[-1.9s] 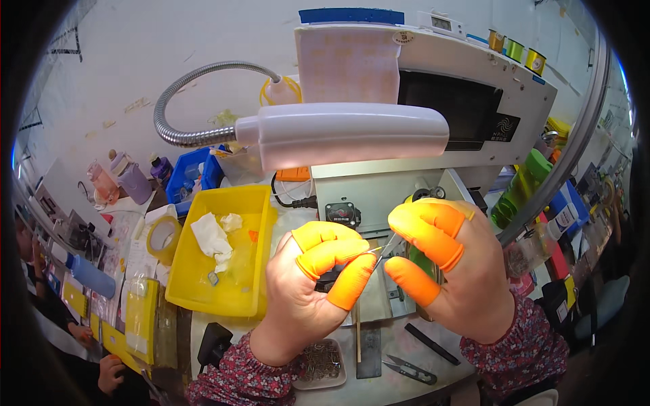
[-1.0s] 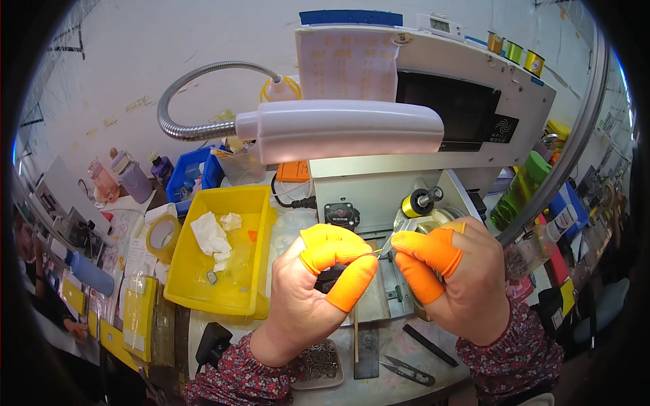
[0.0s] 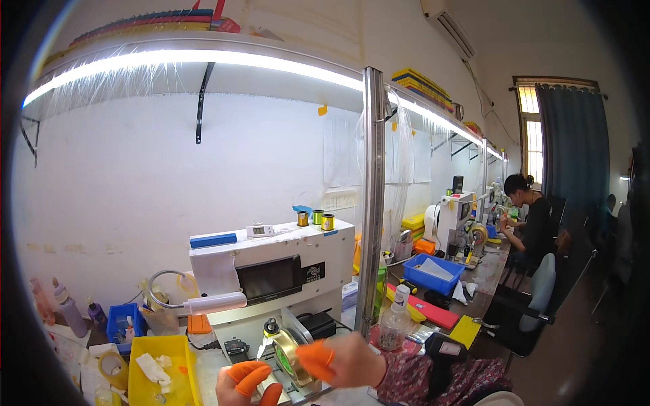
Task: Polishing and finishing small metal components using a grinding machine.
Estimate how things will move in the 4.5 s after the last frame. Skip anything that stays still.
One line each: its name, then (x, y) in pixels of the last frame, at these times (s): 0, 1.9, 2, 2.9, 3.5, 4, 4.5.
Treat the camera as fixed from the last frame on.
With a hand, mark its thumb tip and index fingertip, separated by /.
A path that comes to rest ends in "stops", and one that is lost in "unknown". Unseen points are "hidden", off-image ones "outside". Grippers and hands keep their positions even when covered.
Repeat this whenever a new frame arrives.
left hand: (271, 382)/(266, 371) outside outside outside/(257, 402) (297, 360)/(300, 347) (300, 358)/(297, 348) outside
right hand: (307, 361)/(301, 353) (379, 322)/(375, 322) (379, 322)/(374, 322) (343, 346)/(337, 343) (313, 354)/(299, 343) (317, 340)/(305, 332) (388, 363)/(383, 358)

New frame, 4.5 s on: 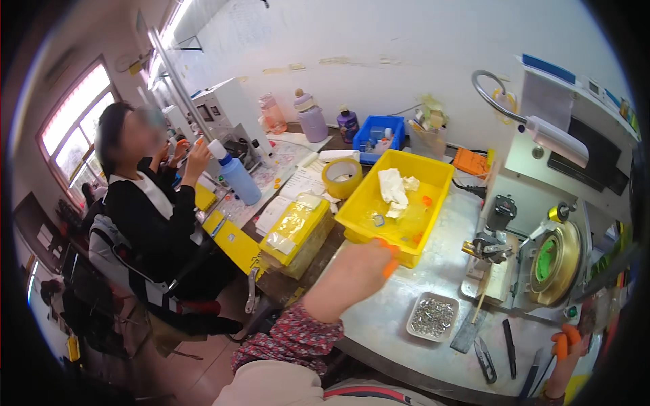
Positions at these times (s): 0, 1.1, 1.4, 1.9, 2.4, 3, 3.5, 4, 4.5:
right hand: (565, 335)/(568, 324) (492, 357)/(496, 352) (495, 362)/(500, 356) (507, 361)/(507, 357) (514, 368)/(527, 354) (359, 326)/(369, 296) (386, 291)/(368, 277) (398, 293)/(385, 270) (381, 301)/(373, 272)

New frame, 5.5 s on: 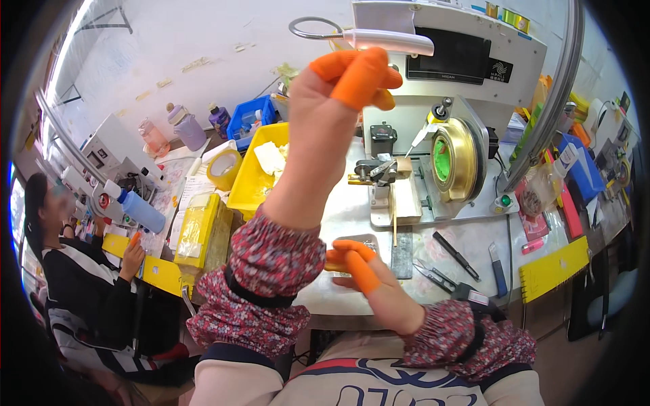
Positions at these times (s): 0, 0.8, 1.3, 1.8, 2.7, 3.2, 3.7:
left hand: (371, 60)/(382, 60) (316, 324)/(327, 298) (207, 379)/(241, 320) outside/(253, 390) (182, 74)/(204, 67) (273, 61)/(319, 73) (364, 130)/(360, 139)
right hand: (351, 257)/(336, 244) (461, 290)/(463, 280) (460, 289)/(462, 280) (461, 288)/(462, 279) (297, 250)/(298, 225) (318, 220)/(308, 222) (326, 217)/(314, 225)

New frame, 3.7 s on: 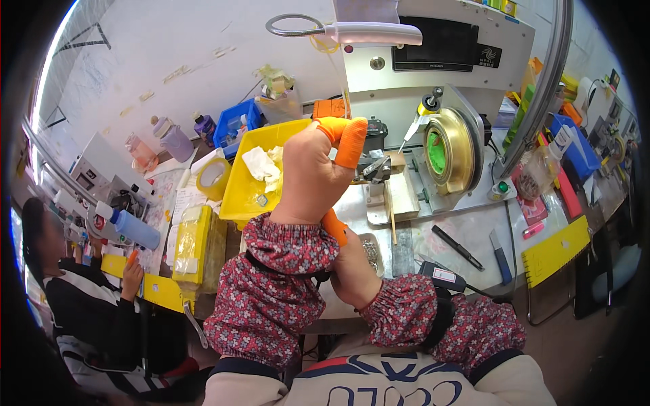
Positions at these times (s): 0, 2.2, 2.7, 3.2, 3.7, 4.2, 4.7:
left hand: (358, 125)/(354, 135) (353, 201)/(347, 200) (351, 204)/(344, 202) (343, 206)/(338, 200) (329, 214)/(327, 209) (365, 239)/(366, 221) (490, 285)/(496, 242)

